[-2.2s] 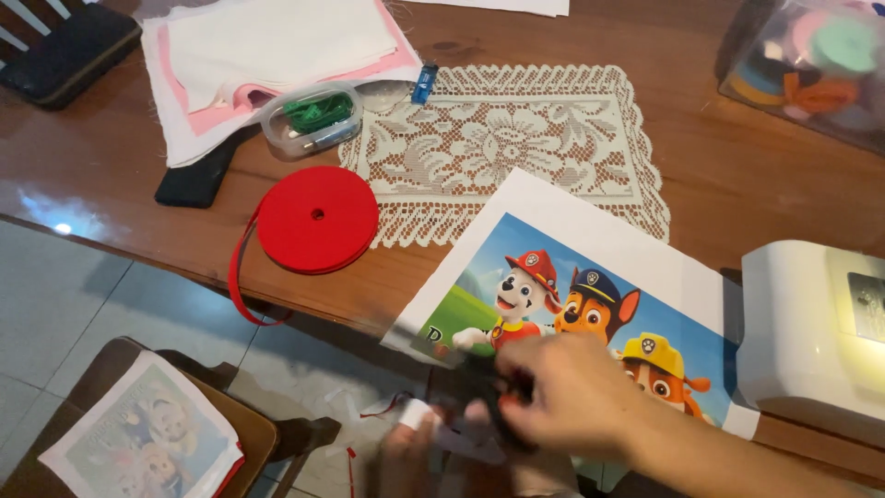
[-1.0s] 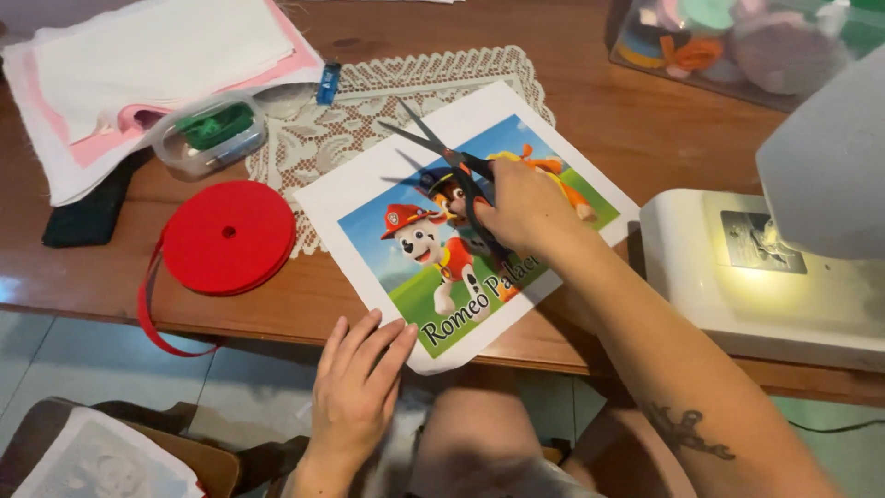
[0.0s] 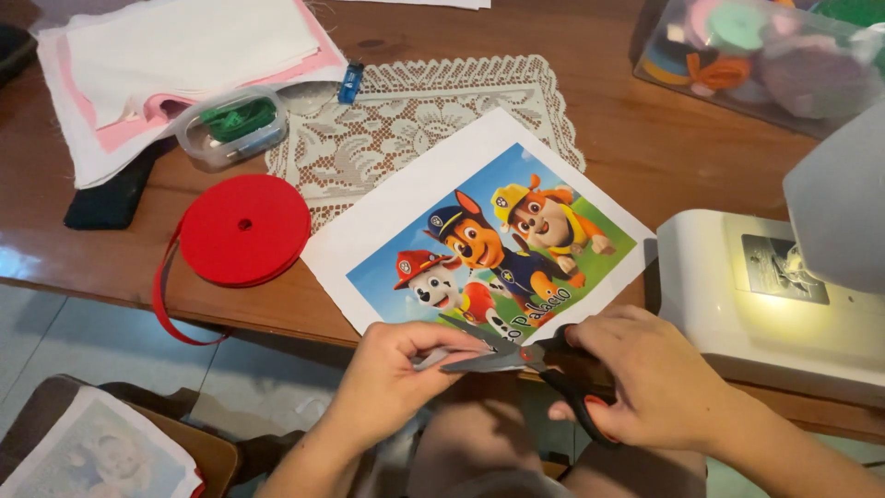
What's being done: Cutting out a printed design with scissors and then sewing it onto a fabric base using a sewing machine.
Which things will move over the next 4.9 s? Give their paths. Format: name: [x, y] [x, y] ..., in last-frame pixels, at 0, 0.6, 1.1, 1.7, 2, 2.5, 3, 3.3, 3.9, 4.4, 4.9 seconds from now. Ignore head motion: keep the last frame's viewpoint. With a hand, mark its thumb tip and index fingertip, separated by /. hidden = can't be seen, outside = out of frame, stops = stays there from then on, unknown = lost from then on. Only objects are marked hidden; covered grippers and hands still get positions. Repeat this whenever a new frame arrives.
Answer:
black-handled scissors: [528, 357] [527, 358] [534, 367] [539, 372] [540, 375] [539, 380] [538, 374] [539, 380] hidden hidden [605, 452]
Paw Patrol printed fabric: [480, 252] [482, 255] [483, 259] [482, 260] [483, 264] [485, 269] [484, 275] [482, 276] [489, 280] [514, 253] [511, 225]
left hand: [473, 360]/[483, 351] [473, 365]/[481, 363] [477, 366]/[477, 367] [482, 371]/[481, 372] [477, 377]/[476, 374] [491, 382]/[491, 375] [497, 385]/[479, 389] [496, 388]/[483, 388] [494, 405]/[509, 387] [504, 299]/[523, 269] [469, 277]/[466, 253]
right hand: [555, 411]/[577, 357] [550, 417]/[586, 371] [564, 417]/[603, 386] [570, 423]/[611, 389] [571, 431]/[610, 393] [572, 432]/[610, 392] [590, 407]/[621, 386] [592, 413]/[613, 384] [643, 492]/[642, 458] [637, 441]/[623, 442] [605, 458]/[615, 460]

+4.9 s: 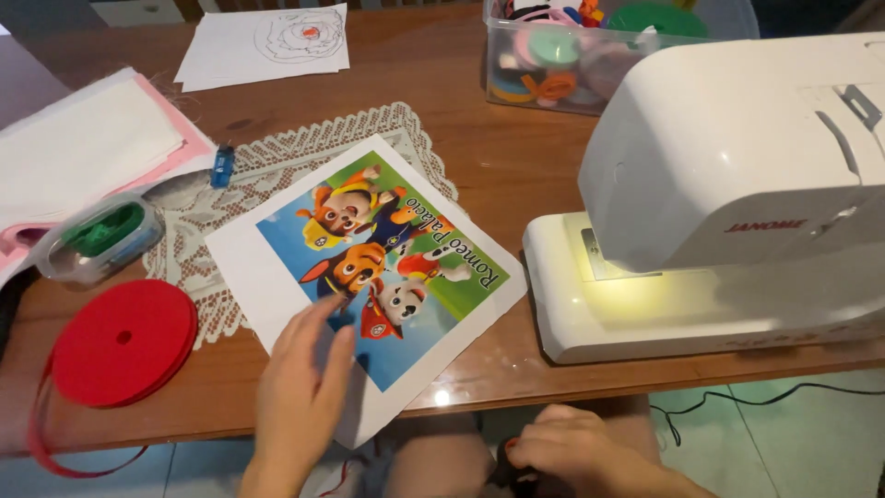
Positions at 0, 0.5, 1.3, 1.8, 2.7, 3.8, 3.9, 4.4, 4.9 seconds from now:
black-handled scissors: [514, 468] [494, 480] [459, 483] [469, 484] stops
Paw Patrol printed fabric: [369, 277] [367, 281] [374, 292] [376, 289] [373, 293] [384, 305] [382, 309] stops
left hand: [344, 335]/[345, 310] [348, 421]/[365, 425] [403, 441]/[408, 421] [409, 440]/[415, 420] [413, 442]/[420, 415] [440, 471]/[444, 480] [442, 474]/[455, 468] [456, 481]/outside [427, 467]/[425, 477]
right hand: [515, 474]/[524, 473] outside outside outside outside outside outside outside outside

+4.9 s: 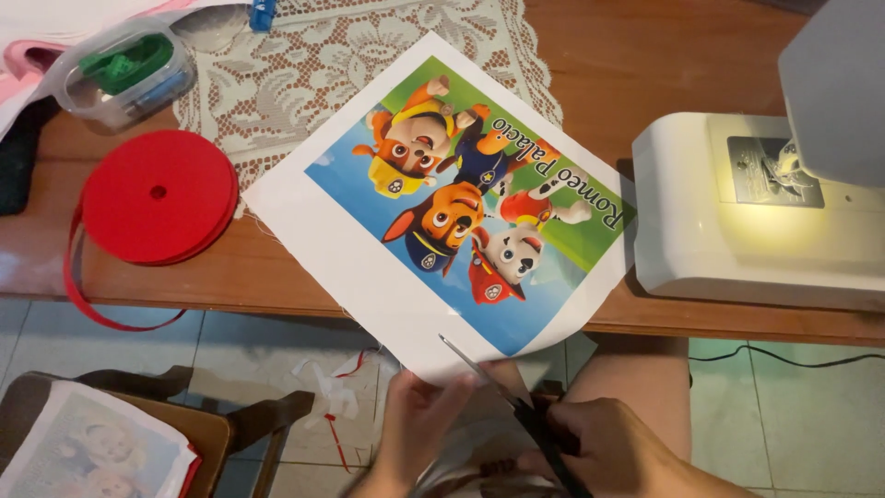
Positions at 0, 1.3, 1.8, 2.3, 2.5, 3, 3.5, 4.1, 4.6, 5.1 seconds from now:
black-handled scissors: [514, 403] [506, 391] [502, 384] [496, 384] [497, 388] [490, 388] [489, 382] stops
Paw Patrol printed fabric: [445, 212] [450, 220] [449, 222] [449, 231] [450, 232] [451, 239] [459, 236] stops
left hand: [473, 378]/[469, 387] [478, 383]/[480, 391] [488, 385]/[491, 377] [489, 393]/[487, 383] [464, 381]/[452, 383] [451, 371]/[455, 368] [463, 368]/[459, 359] [469, 370]/[465, 343] [449, 374]/[436, 387] [450, 373]/[458, 383]
right hand: [524, 460]/[545, 453] [517, 452]/[551, 448] [519, 448]/[536, 443] [511, 443]/[545, 439] [511, 448]/[543, 442] [511, 450]/[543, 447] [510, 432]/[518, 439] [509, 438]/[538, 434] [510, 434]/[532, 433] [507, 443]/[533, 434]

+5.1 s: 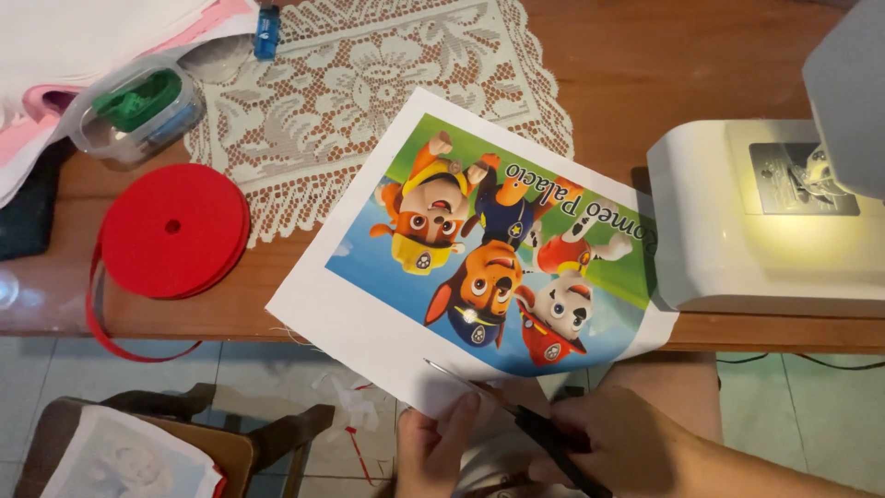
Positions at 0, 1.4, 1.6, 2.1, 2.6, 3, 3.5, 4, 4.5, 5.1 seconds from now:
black-handled scissors: [509, 408] [503, 407] [504, 411] [499, 403] [493, 404] [485, 397] [480, 390] [472, 389] [463, 387] [450, 385]
Paw Patrol printed fabric: [473, 253] [480, 261] [481, 263] [489, 265] [487, 267] [495, 268] [499, 267] [503, 267] stops
left hand: [474, 398]/[483, 409] [474, 397]/[473, 386] [453, 396]/[453, 410] [464, 393]/[461, 385] [473, 394]/[479, 375] [479, 398]/[473, 367] [481, 402]/[481, 379] [486, 406]/[487, 395] [488, 405]/[488, 384] [490, 408]/[488, 384]
right hand: [537, 472]/[564, 461] [531, 469]/[577, 455] [532, 474]/[577, 459] [537, 466]/[569, 457] [530, 464]/[562, 459] [519, 462]/[557, 443] [516, 462]/[555, 435] [507, 453]/[551, 428] [495, 454]/[546, 429] [487, 445]/[536, 421]

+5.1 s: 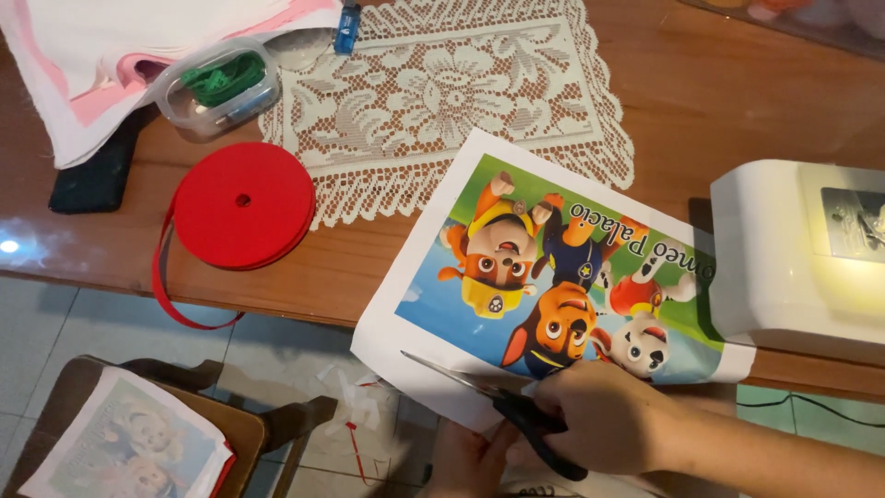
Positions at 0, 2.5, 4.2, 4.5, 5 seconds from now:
black-handled scissors: [485, 390] [436, 381] [428, 381] [472, 322] [455, 87]
Paw Patrol printed fabric: [546, 285] hidden [558, 296] [559, 290] [521, 210]
white fabric offcut strip: hidden hidden [451, 402] [406, 405] hidden
right hand: [519, 454]/[569, 436] [473, 436]/[521, 425] [477, 421]/[522, 405] [492, 378]/[532, 342] [483, 160]/[504, 113]

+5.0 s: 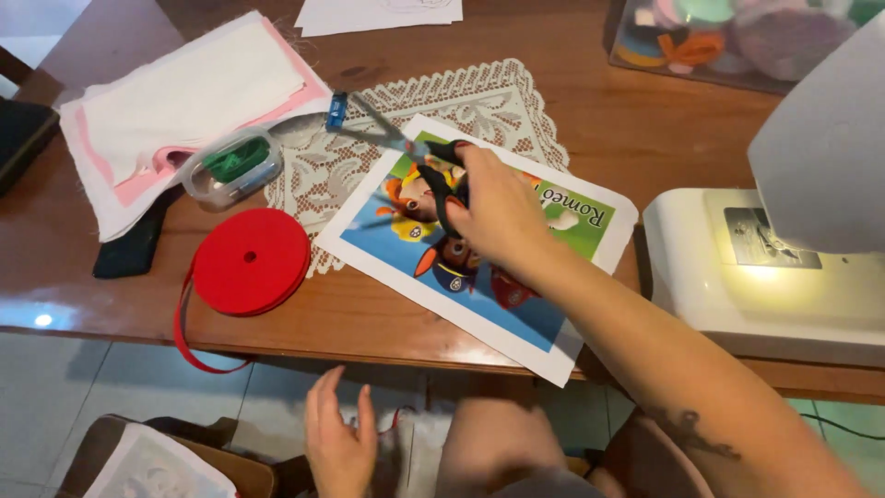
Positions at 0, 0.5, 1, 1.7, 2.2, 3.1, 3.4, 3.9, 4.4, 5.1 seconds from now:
black-handled scissors: [415, 149] [709, 320] [615, 382] [575, 372] [577, 378] [582, 387] [587, 394] [587, 401] [590, 390] [641, 432]
Paw Patrol printed fabric: [477, 242] [477, 232] [479, 255] [487, 265] [490, 269] [492, 278] [492, 283] [494, 291] [497, 293] [447, 239]
left hand: [362, 392]/[339, 370] [534, 370]/[566, 351] [524, 371]/[528, 362] [528, 370]/[532, 368] [524, 374]/[524, 374] [536, 389]/[536, 382] [533, 395]/[533, 382] [537, 401]/[525, 396] [539, 405]/[531, 401] [467, 254]/[456, 221]
right hand: [442, 204]/[459, 166] [672, 392]/[680, 373] [636, 438]/[659, 371] [599, 433]/[621, 373] [602, 441]/[653, 400] [612, 443]/[667, 408] [636, 436]/[666, 410] [647, 430]/[678, 416] [632, 435]/[679, 411] [664, 443]/[674, 451]

